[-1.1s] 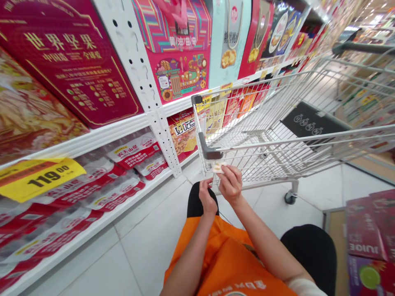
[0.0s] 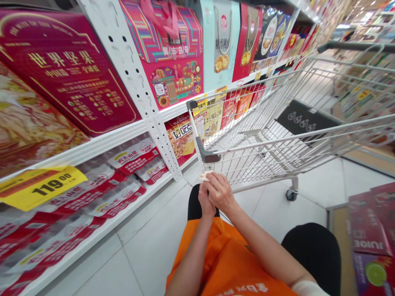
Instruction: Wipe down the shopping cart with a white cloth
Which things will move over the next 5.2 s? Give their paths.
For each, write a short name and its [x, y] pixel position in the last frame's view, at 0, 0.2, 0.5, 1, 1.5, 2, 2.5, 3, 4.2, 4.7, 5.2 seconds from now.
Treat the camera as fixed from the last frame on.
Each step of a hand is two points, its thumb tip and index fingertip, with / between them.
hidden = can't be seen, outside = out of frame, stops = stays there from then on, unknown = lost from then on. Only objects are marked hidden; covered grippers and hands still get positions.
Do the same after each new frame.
metal shopping cart: hidden hidden [274, 134] [274, 133] [273, 132] [271, 131] [272, 131] [273, 132] [275, 133] [276, 128] [285, 127]
white cloth: [204, 177] [203, 175] [204, 178] [206, 179] [201, 180] [202, 181] [213, 177] [223, 179] [247, 175] [266, 168] [273, 158]
right hand: [205, 186]/[202, 185] [204, 185]/[202, 184] [207, 188]/[203, 185] [210, 186]/[205, 186] [208, 189]/[203, 187] [209, 188]/[203, 186] [220, 185]/[215, 184] [230, 185]/[222, 185] [253, 183]/[246, 180] [267, 181]/[264, 169] [276, 174]/[269, 169]

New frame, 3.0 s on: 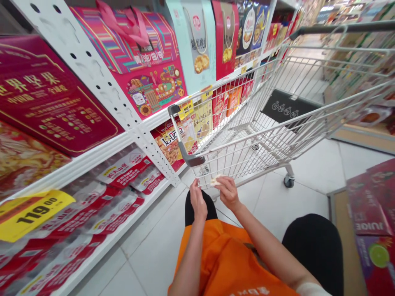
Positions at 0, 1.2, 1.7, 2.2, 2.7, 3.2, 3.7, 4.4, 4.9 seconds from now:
metal shopping cart: [258, 127] [260, 128] [261, 123] [267, 121] [277, 119] [291, 122] [310, 118] [310, 121] [320, 121]
white cloth: [215, 182] [236, 176] [254, 165] [252, 158] [261, 154] [319, 157] [326, 148] [365, 151] [326, 152]
left hand: [195, 188]/[198, 180] [218, 187]/[222, 185] [228, 187]/[229, 185] unknown
right hand: [222, 187]/[214, 188] [242, 182]/[235, 180] [257, 178]/[253, 167] [257, 174]/[248, 170] [263, 168]/[256, 155] [322, 168]/[320, 159] [325, 158]/[325, 145] [361, 165]/[361, 156] [319, 165]/[324, 150]

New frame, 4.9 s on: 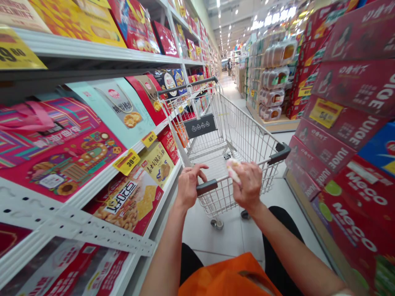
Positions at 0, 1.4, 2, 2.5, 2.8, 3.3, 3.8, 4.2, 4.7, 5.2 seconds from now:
metal shopping cart: [216, 150] [215, 154] [219, 153] [219, 154] [220, 155] [217, 158] [211, 161] [210, 159] [214, 159] [214, 159]
white cloth: [233, 169] [262, 158] [287, 148] [274, 159] [234, 179] [193, 188] [186, 184] [200, 194] [205, 206] [204, 209]
left hand: [191, 173]/[209, 171] [218, 181]/[217, 178] [214, 178]/[207, 187] [206, 178]/[207, 188] [194, 181]/[208, 188] [155, 179]/[182, 156] [152, 174]/[171, 156] [167, 176]/[191, 159] [186, 177]/[214, 173] [185, 177]/[213, 174]
right hand: [235, 179]/[231, 168] [262, 167]/[257, 161] [294, 153]/[285, 147] [274, 170]/[268, 158] [240, 191]/[232, 181] [204, 199]/[191, 194] [193, 187]/[187, 196] [210, 204]/[198, 202] [207, 214]/[200, 207] [210, 214]/[200, 205]

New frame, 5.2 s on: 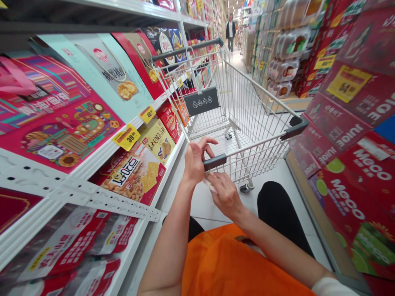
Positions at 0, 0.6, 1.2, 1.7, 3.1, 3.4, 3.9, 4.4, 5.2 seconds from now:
metal shopping cart: [222, 128] [223, 129] [223, 129] [223, 129] [228, 127] [230, 126] [229, 125] [228, 126] [225, 125]
white cloth: [209, 181] [213, 189] [221, 177] [221, 177] [239, 166] [247, 165] [245, 162] [261, 159] [266, 154]
left hand: [191, 145]/[219, 147] [192, 146]/[220, 148] [192, 147]/[220, 149] [190, 147]/[220, 148] [244, 156]/[231, 161] [244, 163]/[227, 161] [240, 164]/[223, 160] [238, 161]/[222, 159] [234, 163]/[218, 161]
right hand: [215, 185]/[205, 177] [215, 188]/[205, 181] [223, 181]/[212, 172] [226, 180]/[215, 169] [243, 169]/[235, 160] [248, 166]/[241, 157] [251, 163]/[245, 155] [262, 157]/[257, 149] [267, 154]/[262, 147]

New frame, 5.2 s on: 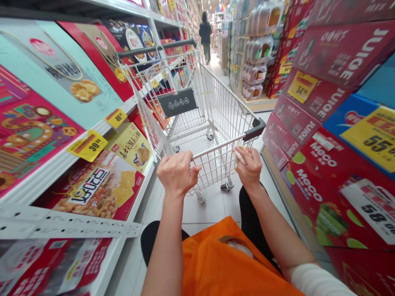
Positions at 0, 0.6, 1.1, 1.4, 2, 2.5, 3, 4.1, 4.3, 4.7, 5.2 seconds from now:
white cloth: [238, 155] [253, 147] [249, 150] [256, 146] [253, 153] [253, 155] [249, 160] [236, 152] [237, 154] [235, 152] [231, 158]
left hand: [203, 168]/[192, 166] [203, 168]/[191, 166] [202, 167]/[190, 166] [203, 168]/[190, 166] [200, 168]/[187, 167] [197, 170]/[185, 168] stops
right hand: [240, 154]/[235, 148] [250, 147]/[248, 142] [253, 148]/[248, 141] [254, 145]/[252, 140] [255, 147]/[254, 142] [252, 153]/[252, 148] [251, 152]/[251, 148] [238, 153]/[237, 143] [237, 154]/[235, 147] [237, 155]/[234, 149] [230, 152]/[230, 150]

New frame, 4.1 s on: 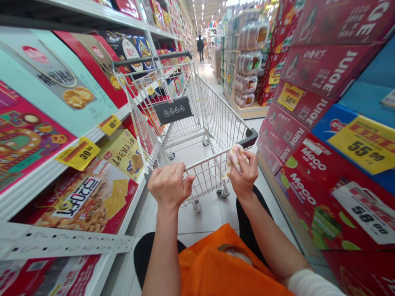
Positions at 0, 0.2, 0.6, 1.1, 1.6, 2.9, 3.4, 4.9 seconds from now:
metal shopping cart: [190, 136] [188, 138] [186, 137] [186, 139] [184, 137] [185, 139] [183, 139] [180, 143]
white cloth: [234, 158] [234, 160] [233, 158] [229, 164] [227, 161] [216, 171] [208, 170] [193, 187]
right hand: [236, 159]/[234, 150] [235, 160]/[233, 154] [235, 161]/[231, 155] [228, 159]/[228, 156] [227, 161]/[226, 161] [215, 168]/[215, 168] [208, 171]/[208, 172] [195, 185]/[190, 182]

